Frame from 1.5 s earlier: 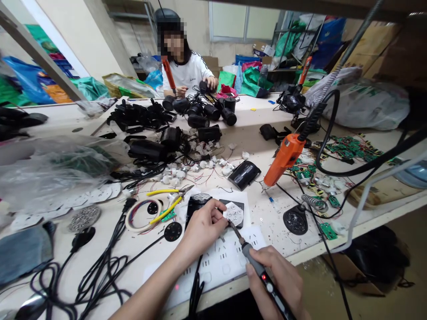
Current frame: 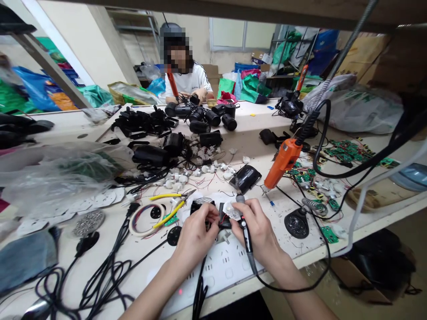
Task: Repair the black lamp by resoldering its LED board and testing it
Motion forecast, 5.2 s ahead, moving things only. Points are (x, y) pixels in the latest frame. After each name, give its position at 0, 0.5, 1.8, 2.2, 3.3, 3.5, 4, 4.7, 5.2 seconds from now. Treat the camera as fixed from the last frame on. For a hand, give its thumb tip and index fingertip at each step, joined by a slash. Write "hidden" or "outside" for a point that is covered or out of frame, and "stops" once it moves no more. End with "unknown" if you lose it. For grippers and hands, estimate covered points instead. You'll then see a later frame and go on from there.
grey and black soldering iron: (246, 233) (243, 233) (252, 232) (285, 271) (270, 270) stops
white LED board: (232, 210) (229, 210) (233, 216) (237, 217) stops
left hand: (215, 222)/(218, 218) (219, 221)/(222, 215) (226, 228)/(229, 235) (227, 229)/(228, 238) (226, 230)/(228, 238) (226, 231)/(228, 239) (224, 232)/(228, 241) stops
right hand: (237, 218)/(232, 206) (236, 216)/(229, 205) (244, 226)/(239, 215) (286, 275)/(275, 270) (265, 269)/(258, 264) (265, 268)/(258, 263) (263, 267)/(257, 262) (262, 270)/(254, 266) (263, 269)/(254, 266)

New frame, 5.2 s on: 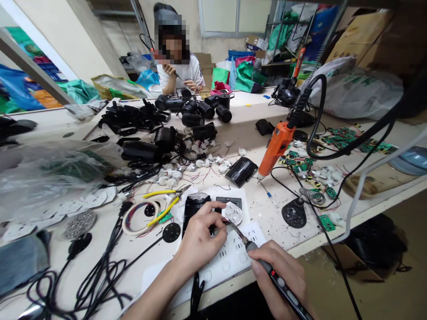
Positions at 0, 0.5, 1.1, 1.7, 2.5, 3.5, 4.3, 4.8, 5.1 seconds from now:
grey and black soldering iron: (264, 263) (269, 266) (269, 259) (245, 251) (225, 241) (287, 260) (340, 201) (270, 250) (251, 240)
white LED board: (232, 212) (232, 212) (230, 214) (219, 213) stops
left hand: (220, 229)/(223, 236) (218, 232)/(222, 238) (215, 233)/(219, 240) (213, 236)/(221, 233) (211, 208)/(208, 211) (206, 207)/(206, 211) (193, 218)/(196, 203) (209, 205)/(209, 200) (212, 204)/(212, 193)
right hand: (259, 262)/(250, 260) (265, 267)/(256, 266) (262, 257)/(256, 248) (241, 243)/(234, 229) (219, 231)/(218, 216) (271, 250)/(271, 242) (322, 173)/(337, 160) (260, 250)/(257, 243) (240, 232)/(233, 220)

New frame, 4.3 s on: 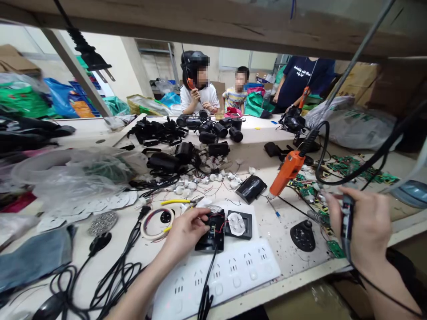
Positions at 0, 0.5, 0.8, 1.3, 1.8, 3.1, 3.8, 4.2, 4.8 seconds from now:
grey and black soldering iron: (346, 222) (282, 263) (265, 251) (257, 248) (245, 242) (250, 242) (357, 297) (343, 284) (339, 279)
left hand: (209, 227)/(211, 213) (225, 215)/(224, 211) (229, 214)/(227, 205) (227, 213)/(224, 210) (232, 222)/(225, 221) (229, 230)/(229, 236) (234, 232)/(231, 237) (233, 233)/(226, 237) (231, 233)/(225, 237)
right hand: (328, 195)/(341, 185) (272, 263)/(270, 255) (255, 243)/(249, 231) (248, 240)/(244, 229) (239, 230)/(237, 216) (242, 229)/(237, 220) (338, 277)/(333, 269) (320, 254)/(314, 247) (316, 248)/(312, 243)

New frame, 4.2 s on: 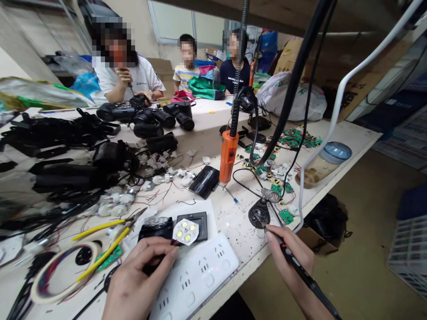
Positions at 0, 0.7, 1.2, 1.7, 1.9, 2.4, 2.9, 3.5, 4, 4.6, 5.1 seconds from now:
grey and black soldering iron: (291, 258) (288, 255) (264, 263) (225, 264) (205, 264) (206, 253) (209, 254) (202, 256) (216, 267) (230, 287) (229, 286)
left hand: (178, 249)/(174, 254) (176, 250)/(174, 254) (172, 249)/(175, 255) (173, 249)/(176, 257) (174, 249)/(177, 258) (177, 246)/(179, 255) (180, 248)/(186, 255) stops
right hand: (272, 234)/(267, 229) (268, 230)/(264, 226) (257, 257)/(253, 248) unknown

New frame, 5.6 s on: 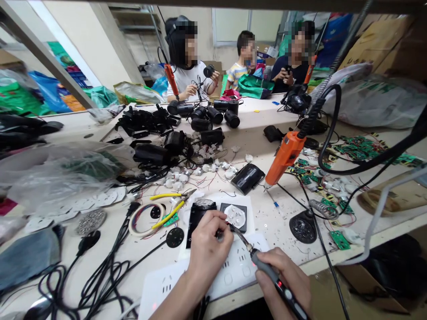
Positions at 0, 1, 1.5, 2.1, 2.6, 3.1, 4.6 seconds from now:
grey and black soldering iron: (268, 272) (265, 267) (267, 270) (321, 273) (359, 277) (373, 292) (272, 259)
right hand: (263, 270)/(258, 262) (259, 265)/(255, 258) (263, 269)/(259, 265) (308, 263)/(305, 256) (334, 251)/(332, 248) (341, 259)/(339, 260) (262, 254)/(259, 252)

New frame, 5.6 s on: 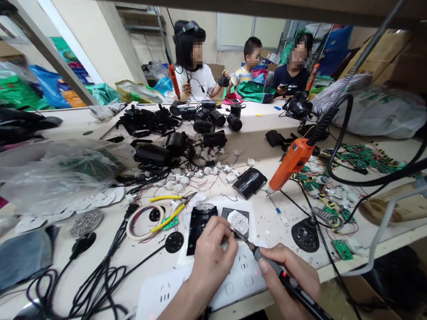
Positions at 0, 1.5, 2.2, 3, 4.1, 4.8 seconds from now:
grey and black soldering iron: (275, 268) (298, 281) (302, 283) (266, 267) (275, 287) (271, 279)
right hand: (264, 262)/(262, 258) (290, 275)/(286, 268) (294, 276)/(291, 270) (258, 254)/(250, 239) (272, 287)/(265, 279) (265, 275)/(258, 266)

